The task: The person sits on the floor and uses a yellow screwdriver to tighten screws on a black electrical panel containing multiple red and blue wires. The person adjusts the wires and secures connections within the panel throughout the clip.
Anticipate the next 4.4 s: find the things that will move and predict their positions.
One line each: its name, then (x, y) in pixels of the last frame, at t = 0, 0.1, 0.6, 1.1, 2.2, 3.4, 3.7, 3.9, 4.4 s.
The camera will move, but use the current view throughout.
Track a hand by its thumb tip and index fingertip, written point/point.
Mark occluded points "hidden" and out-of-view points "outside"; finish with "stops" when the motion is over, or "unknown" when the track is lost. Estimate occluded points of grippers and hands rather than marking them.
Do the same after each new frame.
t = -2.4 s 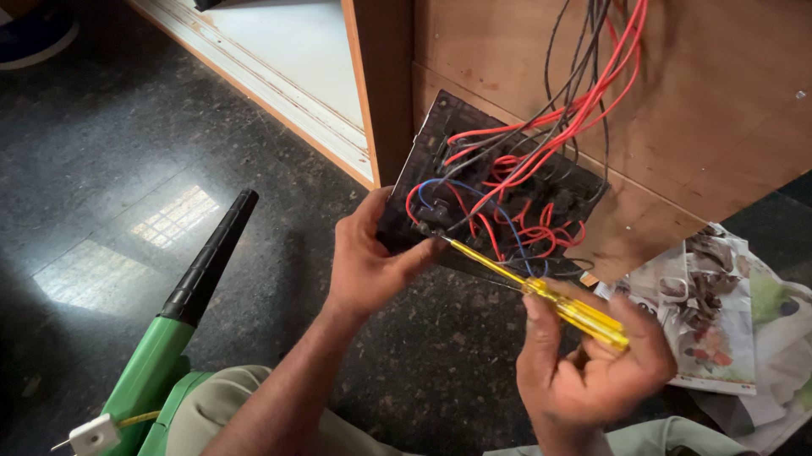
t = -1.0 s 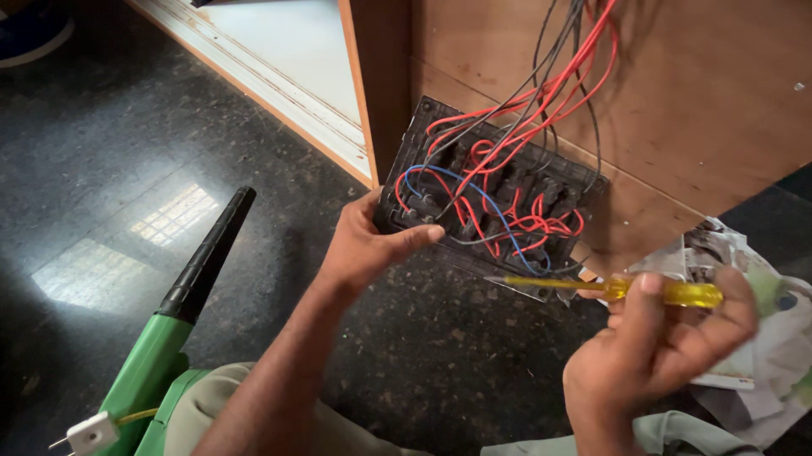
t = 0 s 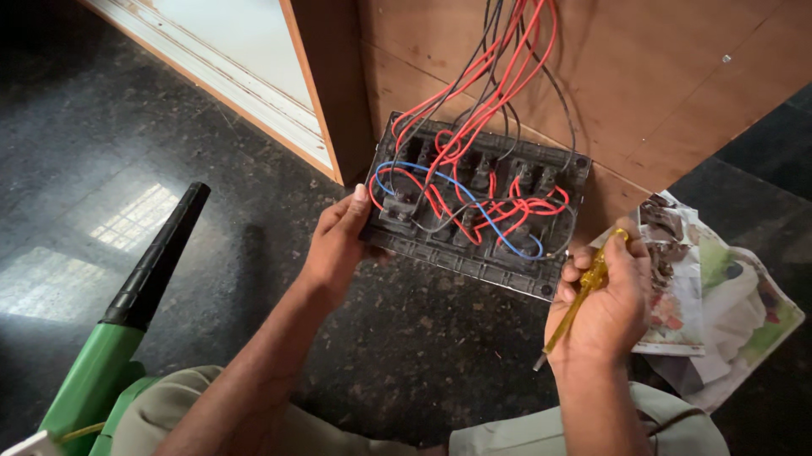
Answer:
yellow screwdriver: (586, 286) (584, 291) (615, 290) (639, 270) (598, 243) (545, 296) (555, 294) (542, 291) (565, 254)
black electrical panel with wires: (476, 205) (474, 204) (471, 202) (471, 203) (472, 206) (471, 204) (473, 206) (471, 198) (461, 190)
left hand: (358, 188)/(393, 211) (359, 186)/(395, 210) (360, 187)/(387, 215) (362, 188)/(389, 213) (364, 190)/(389, 212) (365, 190)/(388, 210) (368, 193)/(386, 207) (370, 201)/(348, 193) (440, 261)/(427, 239)
right hand: (622, 239)/(620, 226) (623, 238)/(620, 227) (690, 248)/(666, 219) (728, 253)/(723, 247) (654, 235)/(679, 229) (566, 235)/(554, 228) (599, 230)/(587, 220) (578, 233)/(570, 224) (605, 242)/(620, 215)

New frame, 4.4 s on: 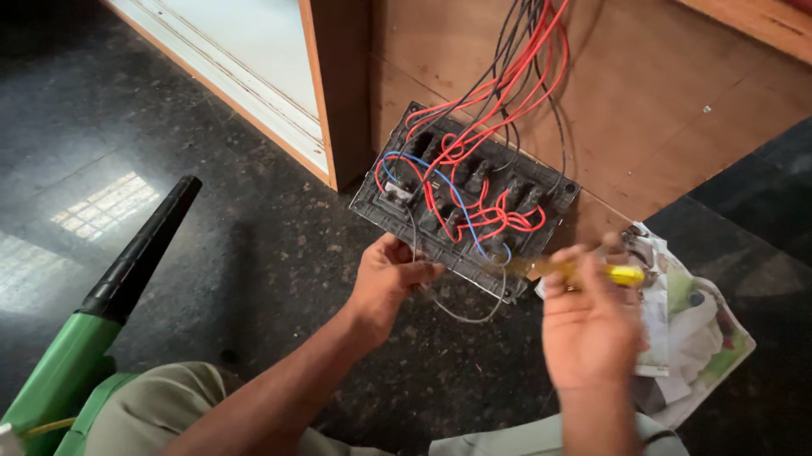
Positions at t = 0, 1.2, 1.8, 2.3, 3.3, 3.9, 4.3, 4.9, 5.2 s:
yellow screwdriver: (558, 270) (583, 197) (566, 188) (512, 201) (511, 162) (511, 183) (505, 187) (519, 177) (516, 178)
black electrical panel with wires: (463, 203) (421, 180) (434, 190) (423, 184) (421, 185) (419, 186) (420, 186) (414, 180) (415, 180)
left hand: (437, 269)/(426, 247) (441, 265)/(442, 263) (440, 249)/(440, 261) (430, 236)/(436, 253) (429, 238)/(431, 261) (424, 239)/(429, 256) (429, 242)/(422, 267) (422, 236)/(419, 256) (423, 237)/(421, 258)
right hand: (597, 261)/(610, 238) (566, 203)/(624, 168) (557, 190)/(609, 156) (502, 198)/(513, 184) (514, 158)/(530, 147) (537, 183)/(553, 193) (567, 188)/(579, 189) (525, 199)/(517, 181) (514, 195)/(502, 172)

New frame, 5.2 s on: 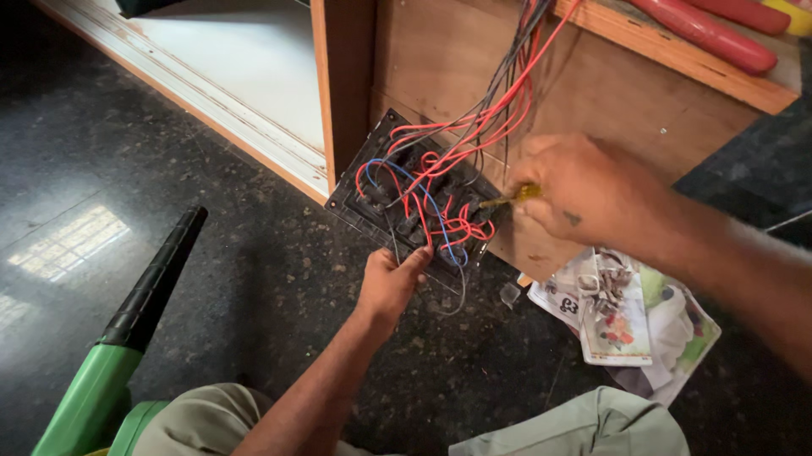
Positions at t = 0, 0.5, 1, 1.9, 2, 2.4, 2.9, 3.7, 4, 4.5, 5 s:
yellow screwdriver: (518, 195) (520, 199) (512, 201) (501, 205) (498, 204) (499, 203) (505, 202) (510, 199) (516, 198) (519, 201) (561, 285)
right hand: (517, 209)/(505, 190) (526, 212)/(519, 201) (516, 210)/(527, 203) (506, 200)/(533, 199) (504, 209)/(521, 195) (507, 209)/(521, 194) (517, 207)/(526, 198) (518, 210)/(517, 197) (522, 204)/(525, 194) (527, 215)/(519, 202) (513, 278)/(530, 283)

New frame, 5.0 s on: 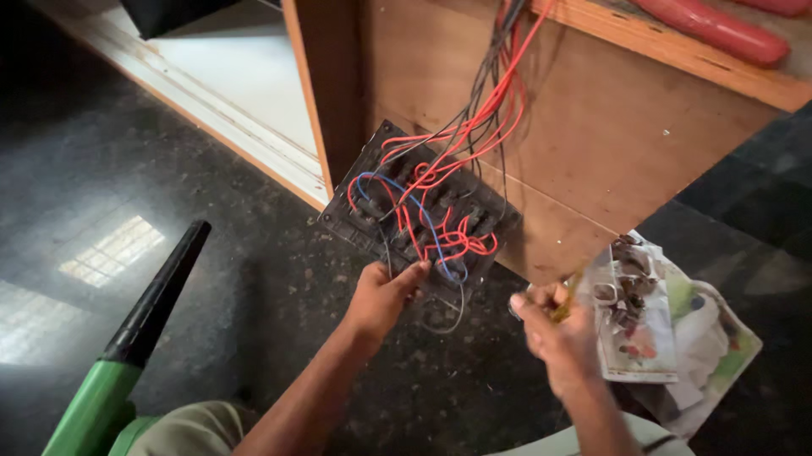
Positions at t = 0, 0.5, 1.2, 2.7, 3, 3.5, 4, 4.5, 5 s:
yellow screwdriver: (566, 301) (560, 271) (545, 260) (560, 258) (519, 335) (520, 338) (534, 288) (552, 281) (579, 288)
black electrical panel with wires: (419, 213) (442, 227) (435, 231) (445, 223) (457, 224) (456, 228) (487, 231) (480, 239) (478, 243)
left hand: (423, 265)/(427, 283) (439, 273)/(424, 303) (509, 249)/(481, 256) (484, 277)/(476, 269) (490, 277)/(483, 268) (491, 277)/(485, 269) (522, 285)/(526, 268) (522, 301)/(526, 259) (520, 290)/(496, 285)
right hand: (513, 294)/(532, 299) (522, 270)/(517, 268) (513, 265)/(508, 283) (563, 270)/(563, 258) (533, 332)/(512, 320) (545, 313)/(493, 340) (531, 284)/(530, 258) (520, 290)/(520, 273) (528, 296)/(552, 290)

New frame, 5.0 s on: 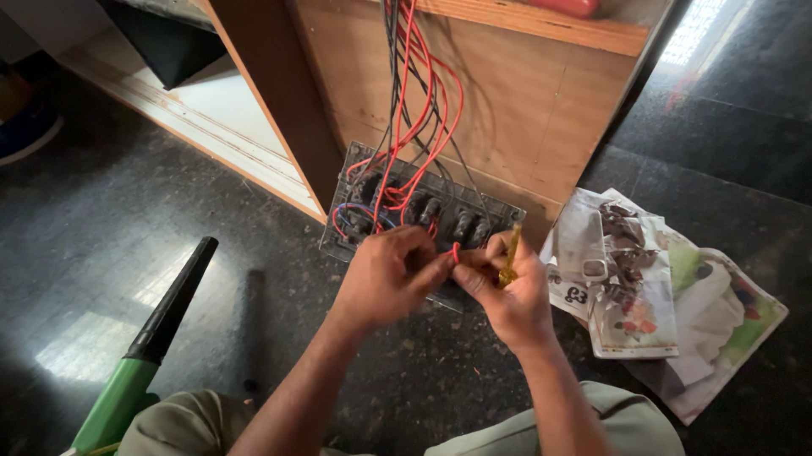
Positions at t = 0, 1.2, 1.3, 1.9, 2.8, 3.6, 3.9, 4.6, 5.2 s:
yellow screwdriver: (511, 256) (579, 276) (582, 278) (609, 278) (564, 280) (540, 274) (532, 276) (469, 272) (483, 270)
black electrical panel with wires: (422, 225) (449, 220) (448, 222) (459, 222) (450, 209) (426, 194) (426, 194) (371, 231) (394, 224)
left hand: (448, 263)/(429, 262) (455, 258)/(446, 277) (453, 260)/(450, 279) (415, 253)/(409, 282) (404, 227)/(421, 225) (385, 273)/(386, 265) (368, 252)/(385, 248) (378, 280)/(378, 268) (389, 283)/(394, 289)
right hand: (460, 268)/(487, 261) (551, 245)/(533, 290) (552, 244)/(534, 291) (592, 244)/(558, 296) (540, 257)/(516, 259) (502, 268)/(506, 270) (493, 263)/(495, 259) (456, 276)/(453, 288) (464, 271)/(467, 288)

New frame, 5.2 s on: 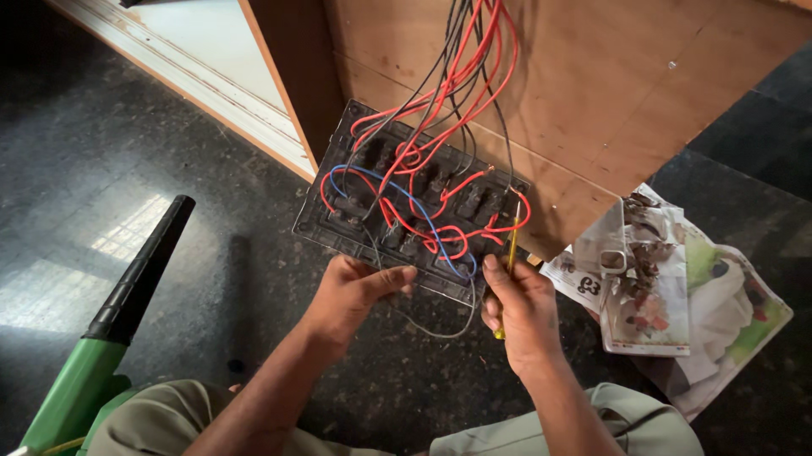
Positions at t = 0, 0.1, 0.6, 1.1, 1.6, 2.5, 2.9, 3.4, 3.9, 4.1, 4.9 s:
yellow screwdriver: (511, 262) (511, 262) (510, 263) (509, 264) (511, 265) (548, 263) (574, 276) (569, 276) (576, 277) (580, 277) (583, 285)
right hand: (491, 262)/(492, 281) (491, 263)/(491, 280) (490, 263)/(485, 275) (490, 264)/(485, 273) (493, 264)/(491, 274) (521, 261)/(521, 252) (550, 273)/(541, 228) (566, 257)/(536, 240) (559, 260)/(539, 252) (554, 261)/(541, 248) (542, 280)/(538, 265)

